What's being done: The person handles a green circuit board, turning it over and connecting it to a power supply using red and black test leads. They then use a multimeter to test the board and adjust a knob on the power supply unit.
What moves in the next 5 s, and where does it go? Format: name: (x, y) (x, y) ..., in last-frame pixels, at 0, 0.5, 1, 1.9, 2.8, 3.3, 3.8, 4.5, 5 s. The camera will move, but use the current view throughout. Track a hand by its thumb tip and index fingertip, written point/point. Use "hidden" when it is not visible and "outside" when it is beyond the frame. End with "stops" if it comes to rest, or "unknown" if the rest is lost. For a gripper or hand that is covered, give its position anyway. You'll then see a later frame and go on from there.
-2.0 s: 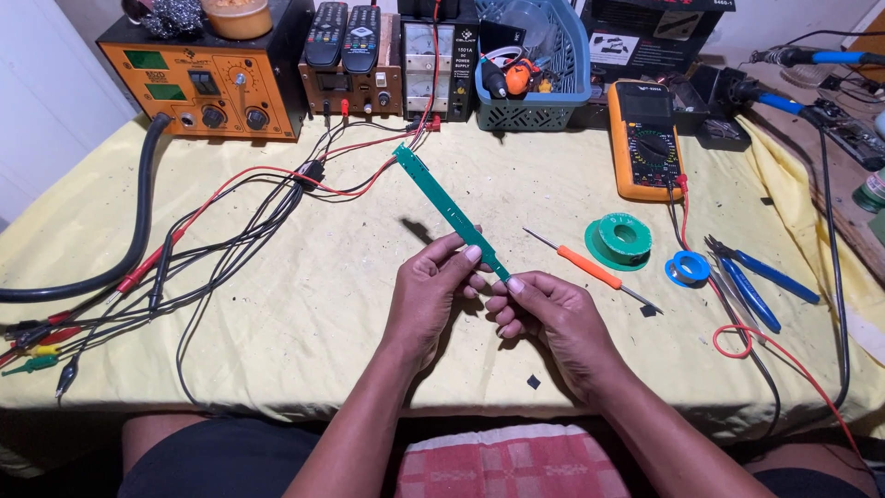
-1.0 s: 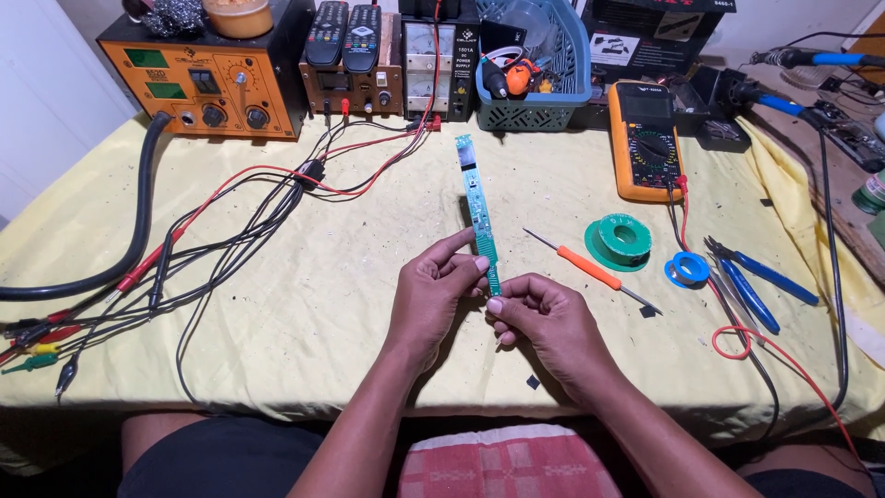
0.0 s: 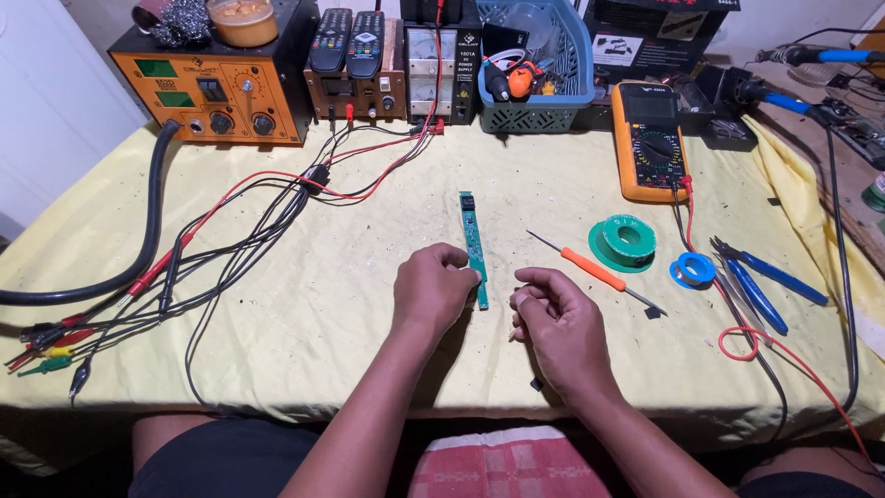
red test probe with lead: (160, 264) (160, 264) (160, 264) (160, 264) (160, 264) (161, 263) (175, 241) (317, 276) (439, 293)
black test probe with lead: (172, 274) (172, 274) (172, 274) (172, 274) (172, 274) (166, 255) (161, 239) (308, 294) (438, 333)
left hand: (466, 280)/(465, 261) (464, 314)/(469, 307) (473, 307)/(474, 310) (478, 310)/(475, 312) (284, 253)/(278, 241) (160, 272)/(155, 249) (150, 252)/(158, 238) (313, 268)/(323, 256) (453, 303)/(455, 291)
right hand: (519, 301)/(514, 279) (518, 302)/(504, 289) (515, 305)/(488, 302) (515, 310)/(485, 302) (514, 306)/(488, 294) (513, 308)/(487, 303) (513, 306)/(487, 302) (508, 305)/(484, 301) (446, 339)/(429, 314)

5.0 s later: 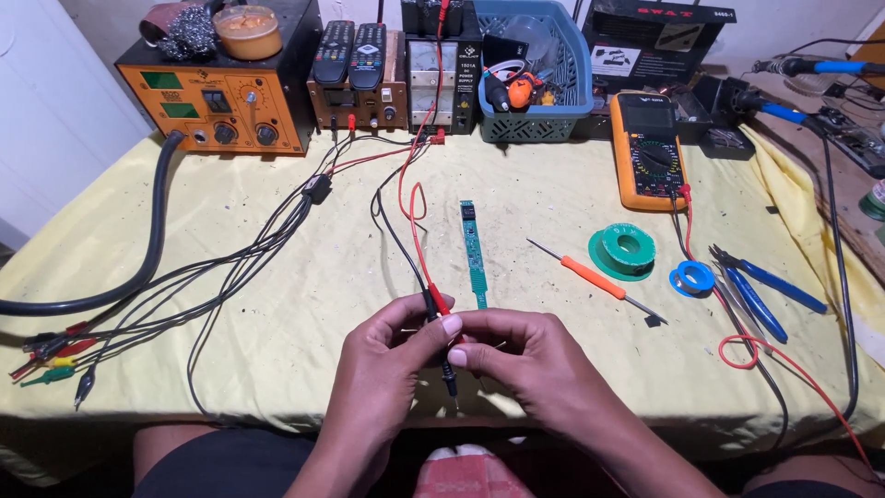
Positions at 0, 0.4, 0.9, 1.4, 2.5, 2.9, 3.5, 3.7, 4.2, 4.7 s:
green circuit board: (474, 256) (474, 256) (474, 256) (474, 256) (474, 256) (474, 256) (474, 256) (474, 256) (451, 262) (448, 260)
red test probe with lead: (442, 308) (535, 282) (553, 293) (550, 295) (542, 294) (538, 297) (544, 292) (540, 290) (522, 306) (518, 312)
black test probe with lead: (441, 349) (406, 289) (427, 294) (433, 296) (435, 295) (438, 295) (432, 295) (423, 291) (414, 293) (414, 293)
left hand: (456, 317)/(458, 305) (399, 268)/(406, 278) (429, 282)/(416, 278) (448, 286)/(435, 283) (448, 286)/(436, 283) (454, 289)/(444, 284) (441, 283)/(431, 281) (430, 279)/(420, 278) (418, 279)/(409, 279) (420, 281)/(411, 279)
right hand: (449, 353)/(432, 327) (508, 295)/(520, 286) (530, 295)/(541, 290) (526, 298)/(536, 292) (513, 300)/(525, 293) (509, 302)/(520, 295) (519, 290)/(514, 277) (516, 290)/(507, 280) (481, 330)/(494, 299) (486, 321)/(495, 310)

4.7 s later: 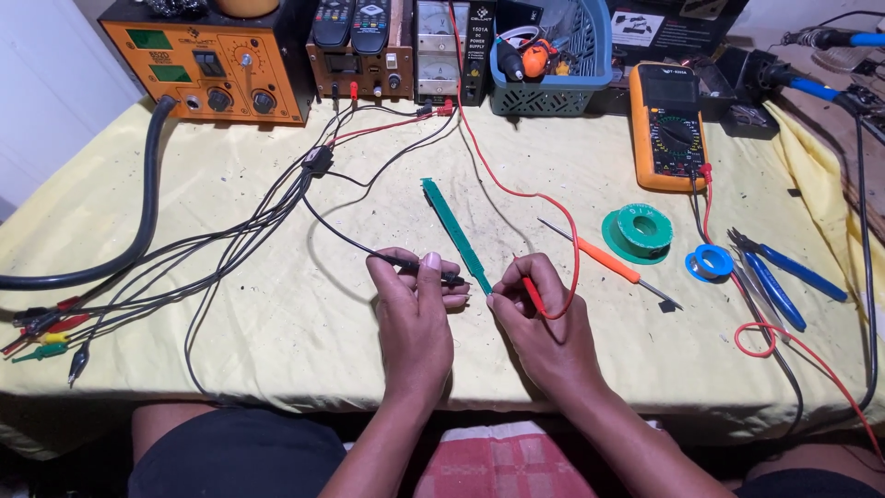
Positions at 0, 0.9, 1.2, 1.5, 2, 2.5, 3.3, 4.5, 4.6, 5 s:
green circuit board: (456, 235) (475, 233) (439, 242) (440, 248) (438, 248) (439, 249) (447, 250) (474, 245) stops
red test probe with lead: (531, 290) (522, 283) (517, 296) (550, 296) (531, 300) (525, 306) (522, 314) (521, 313) (519, 296) (550, 273)
left hand: (426, 257)/(416, 254) (426, 256)/(416, 255) (424, 256)/(414, 255) (425, 255)/(415, 254) (433, 253)/(425, 255) (434, 253)/(424, 255) (421, 252)/(415, 254) (434, 251)/(442, 270) (433, 251)/(449, 267) (443, 246)/(456, 265)
right hand: (494, 299)/(504, 288) (492, 295)/(506, 275) (497, 299)/(500, 283) (518, 304)/(523, 290) (496, 306)/(502, 293) (493, 309)/(495, 297) (497, 310)/(497, 302) (497, 307)/(496, 306) (516, 289)/(498, 271) (536, 275)/(519, 268)

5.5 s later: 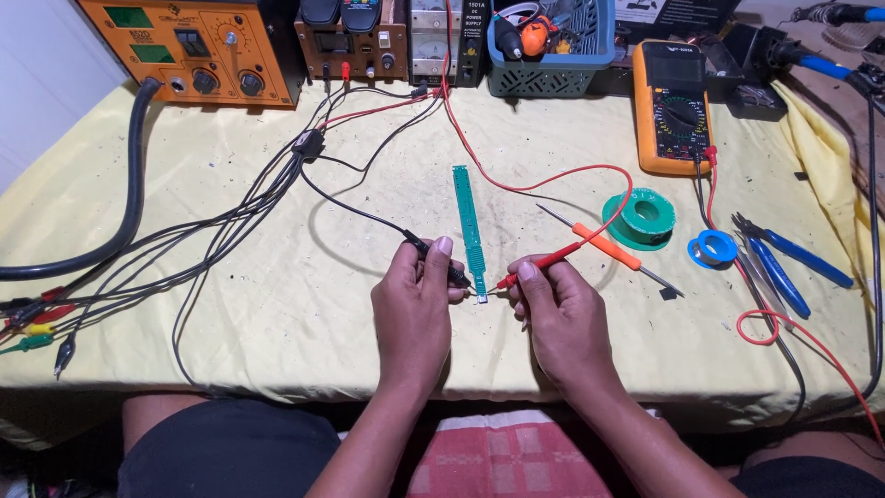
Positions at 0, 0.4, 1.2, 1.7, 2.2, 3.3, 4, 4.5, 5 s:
left hand: (442, 238)/(455, 259) (442, 237)/(455, 259) (443, 238)/(454, 257) (445, 238)/(456, 255) (446, 238)/(460, 255) (443, 239)/(456, 260) (452, 240)/(464, 261) (456, 244)/(465, 265) (461, 245)/(468, 266)

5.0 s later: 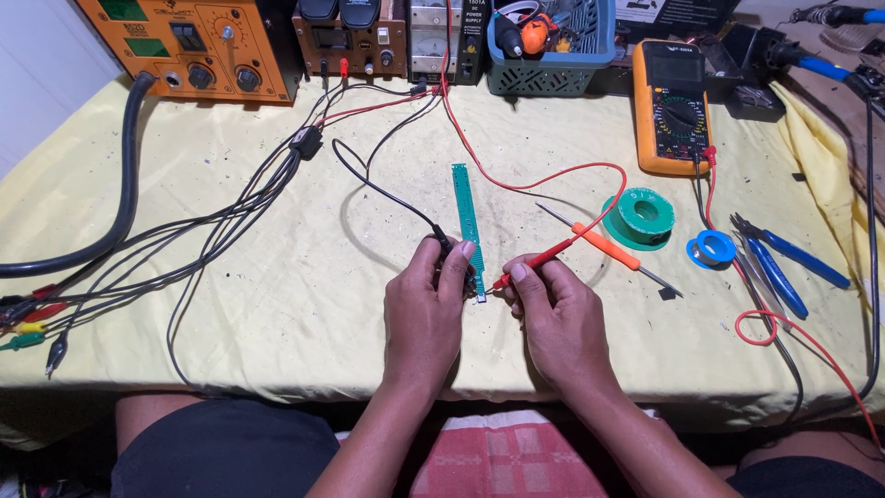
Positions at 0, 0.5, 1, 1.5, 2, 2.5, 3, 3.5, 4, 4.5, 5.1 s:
green circuit board: (469, 231) (469, 231) (469, 231) (468, 229) (487, 224) (463, 202) (455, 204) (480, 199) (462, 221) (448, 222) (430, 228)
red test probe with lead: (535, 261) (535, 261) (535, 262) (519, 286) (534, 271) (548, 260) (535, 262) (555, 273) (565, 279) (558, 287) (552, 284)
black test probe with lead: (451, 257) (448, 256) (451, 258) (410, 253) (413, 254) (455, 259) (444, 259) (406, 242) (213, 220) (208, 238) (208, 238)
left hand: (460, 244)/(467, 265) (458, 244)/(465, 263) (458, 245)/(465, 262) (407, 233)/(429, 255) (411, 231)/(430, 247) (471, 239)/(480, 244) (470, 242)/(477, 242) (410, 221)/(419, 215) (254, 221)/(185, 205) (475, 251)/(459, 242) (481, 270)/(465, 235)
right hand: (520, 265)/(506, 269) (520, 264)/(506, 269) (520, 264)/(507, 267) (472, 294)/(492, 285) (515, 289)/(512, 271) (498, 275)/(516, 253) (488, 279)/(508, 260) (506, 286)/(534, 274) (521, 285)/(546, 281) (510, 293)/(531, 289) (509, 295)/(531, 282)

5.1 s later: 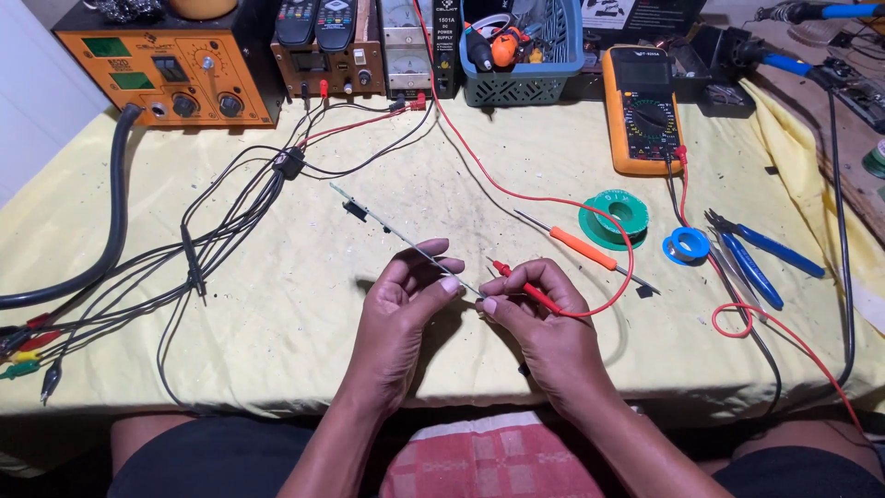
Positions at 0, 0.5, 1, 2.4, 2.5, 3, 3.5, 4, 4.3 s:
left hand: (456, 278)/(441, 245) (450, 277)/(442, 239) (453, 276)/(442, 238) (428, 265)/(443, 254) (428, 265)/(441, 254) (428, 265)/(439, 253) (438, 273)/(438, 250) stops

